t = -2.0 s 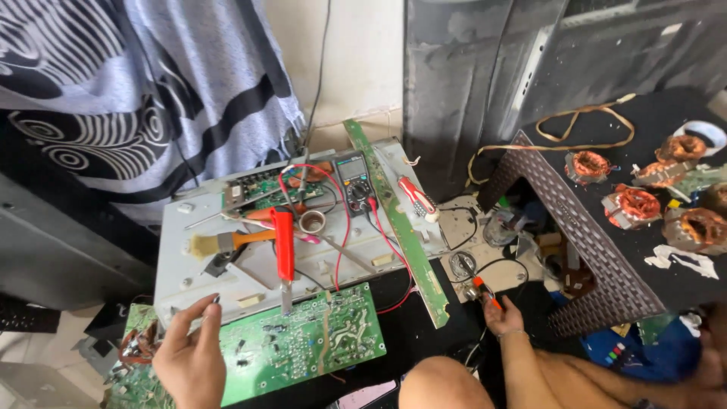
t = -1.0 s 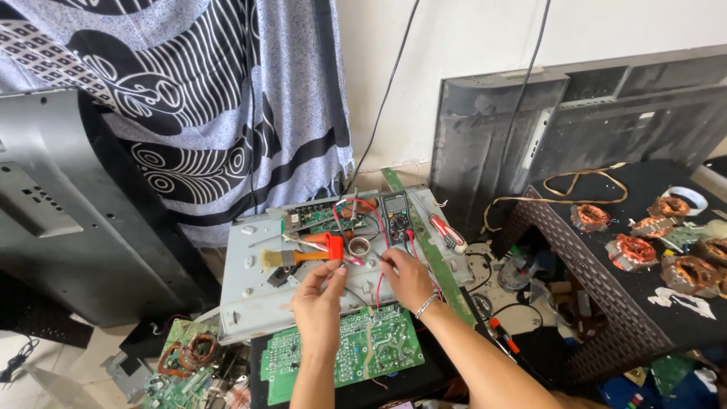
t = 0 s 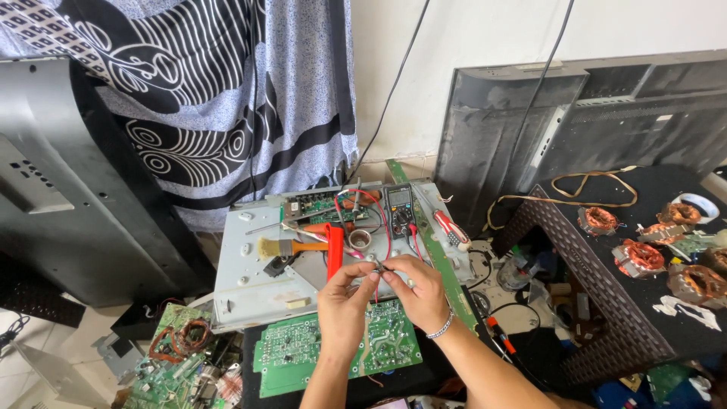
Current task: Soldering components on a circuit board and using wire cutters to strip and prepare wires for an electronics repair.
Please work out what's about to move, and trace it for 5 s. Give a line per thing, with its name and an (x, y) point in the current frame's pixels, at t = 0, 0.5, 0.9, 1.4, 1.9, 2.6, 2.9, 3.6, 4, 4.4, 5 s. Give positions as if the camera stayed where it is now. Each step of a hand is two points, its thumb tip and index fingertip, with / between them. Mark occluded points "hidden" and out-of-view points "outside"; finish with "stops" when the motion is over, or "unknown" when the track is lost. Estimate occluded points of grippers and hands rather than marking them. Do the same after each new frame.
metal tweezers: (384, 268) (379, 266) (383, 265) (403, 247) (379, 264) (407, 245) (396, 259) (390, 267) (391, 270) (390, 269) (398, 246)
left hand: (377, 275)/(375, 268) (376, 274)/(376, 271) (382, 273)/(380, 276) (377, 275)/(376, 275) (382, 275)/(378, 277) (382, 274)/(384, 278) (379, 276)/(373, 273) (378, 270)/(380, 268) (379, 272)/(383, 277) (380, 273)/(383, 275) (365, 265)/(364, 260)
right hand: (385, 274)/(383, 264) (387, 274)/(384, 272) (390, 270)/(389, 273) (406, 256)/(402, 251) (389, 270)/(389, 270) (417, 251)/(410, 243) (405, 266)/(399, 258) (399, 270)/(395, 265) (396, 272)/(392, 268) (395, 272)/(390, 268) (406, 250)/(404, 244)

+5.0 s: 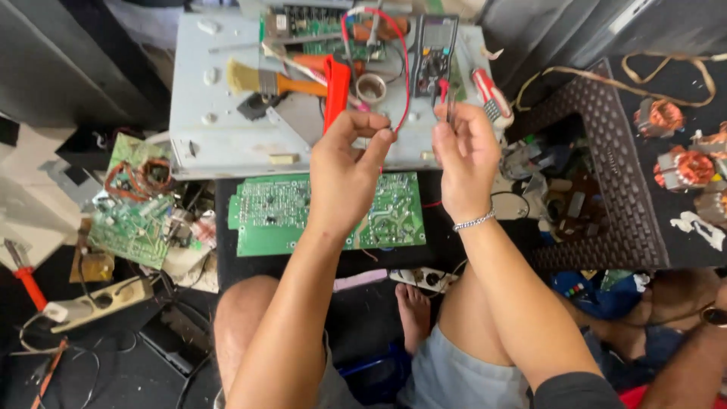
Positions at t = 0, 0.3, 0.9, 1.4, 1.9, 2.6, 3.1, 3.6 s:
red utility knife: (336, 97) (336, 97) (336, 97) (336, 97) (336, 97) (336, 97) (321, 126) (412, 167)
metal tweezers: (451, 111) (425, 128) (498, 93) (395, 140) (468, 61) stops
small black component with wire leads: (391, 130) (402, 136) (363, 112) (293, 96) (308, 102) (216, 102) (250, 96) (326, 114)
left hand: (383, 132)/(382, 124) (395, 141)/(397, 135) (354, 117)/(363, 118) (293, 102)/(324, 128) (306, 107)/(328, 128) (206, 104)/(235, 108) (246, 98)/(273, 108) (317, 114)/(337, 136)
right hand: (442, 120)/(439, 110) (411, 133)/(410, 134) (473, 106)/(467, 104) (398, 156)/(396, 143) (478, 105)/(477, 93) (430, 126)/(419, 116) (336, 148)/(324, 146) (404, 144)/(385, 130)

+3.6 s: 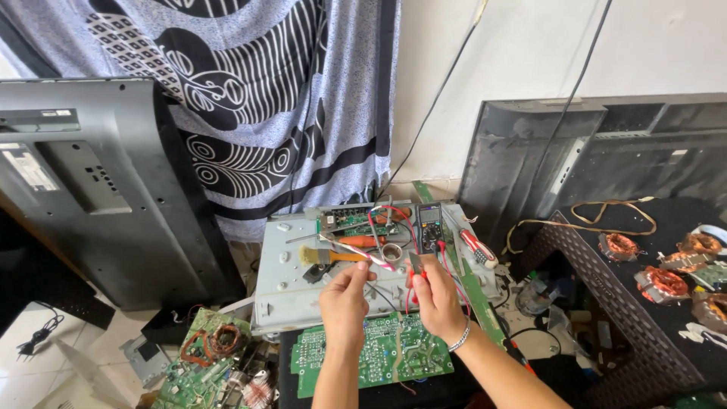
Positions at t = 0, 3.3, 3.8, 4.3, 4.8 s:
red utility knife: (419, 276) (445, 233) (443, 230) (462, 232) (472, 243)
small black component with wire leads: (367, 262) hidden hidden (400, 293) (421, 280)
right hand: (417, 275)/(404, 268) (435, 258)/(434, 261) (433, 257)/(434, 260) (427, 260)/(430, 267) (425, 272)/(425, 282)

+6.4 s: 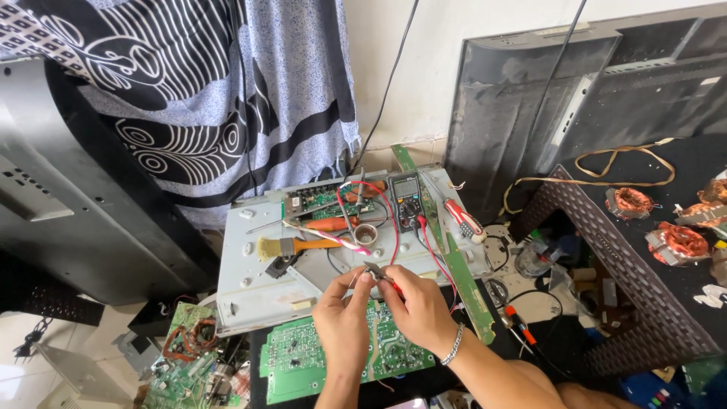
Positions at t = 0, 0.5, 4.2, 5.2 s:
red utility knife: (390, 285) (411, 270) (417, 276) hidden
left hand: (367, 275)/(368, 273) (364, 275)/(367, 274) (295, 296)/(302, 279) (388, 282)/(385, 288)
right hand: (381, 284)/(382, 283) (399, 267)/(396, 265) (403, 253)/(405, 253) unknown

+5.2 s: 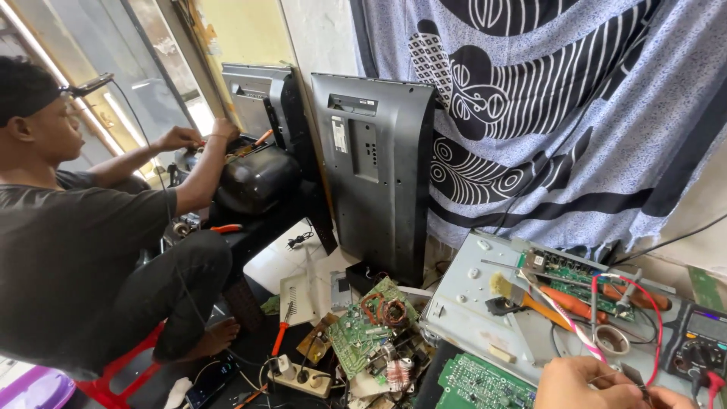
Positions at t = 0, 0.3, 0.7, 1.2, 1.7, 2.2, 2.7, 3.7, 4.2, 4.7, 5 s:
red utility knife: hidden hidden (648, 401) (648, 401) (655, 400) (652, 408) outside outside outside stops
small black component with wire leads: hidden (632, 376) (623, 374) (623, 374) (630, 375) (626, 380) (635, 388) stops
left hand: (635, 390)/(624, 394) (628, 375)/(617, 380) (623, 377)/(615, 377) (620, 375)/(625, 383) (630, 378)/(632, 388) (625, 379)/(628, 389) (629, 387)/(632, 392) (633, 393)/(636, 396) stops

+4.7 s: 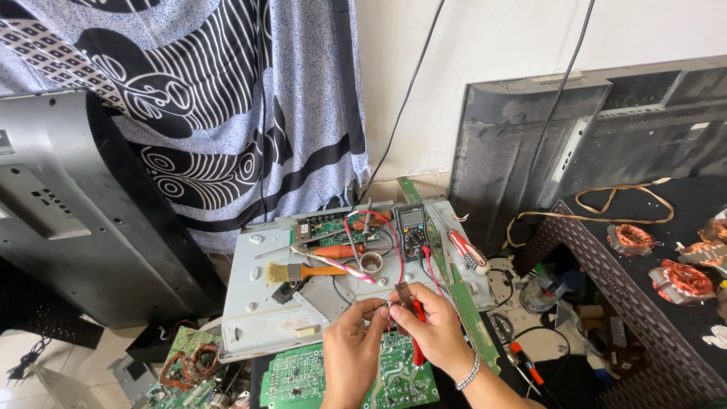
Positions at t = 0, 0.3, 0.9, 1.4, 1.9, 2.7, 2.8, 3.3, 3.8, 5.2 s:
red utility knife: (416, 318) (416, 316) (393, 316) (307, 260) (333, 297) (348, 280) (342, 277) (336, 269) (360, 292) (360, 292)
orange-handled soldering iron: (525, 360) (525, 360) (525, 360) (525, 360) (525, 360) (525, 360) (525, 360) (525, 360) (529, 360) (570, 280)
small black component with wire leads: (389, 304) (388, 305) (225, 302) (263, 286) (292, 287) (282, 285) (281, 283) (291, 286) (311, 298) (342, 334)
left hand: (385, 310)/(387, 306) (385, 310)/(387, 307) (224, 308)/(234, 304) (260, 288)/(271, 291) (289, 292)/(295, 290) (284, 289)/(277, 289) (283, 287)/(278, 287) (288, 288)/(283, 289) (315, 297)/(306, 301) (345, 337)/(347, 333)
right hand: (393, 307)/(388, 301) (391, 308)/(388, 302) (374, 320)/(376, 307) (323, 272)/(302, 248) (394, 396)/(387, 408) (368, 303)/(354, 278) (367, 297)/(351, 276) (380, 296)/(368, 287) (563, 361)/(542, 362) (593, 285)/(590, 296)

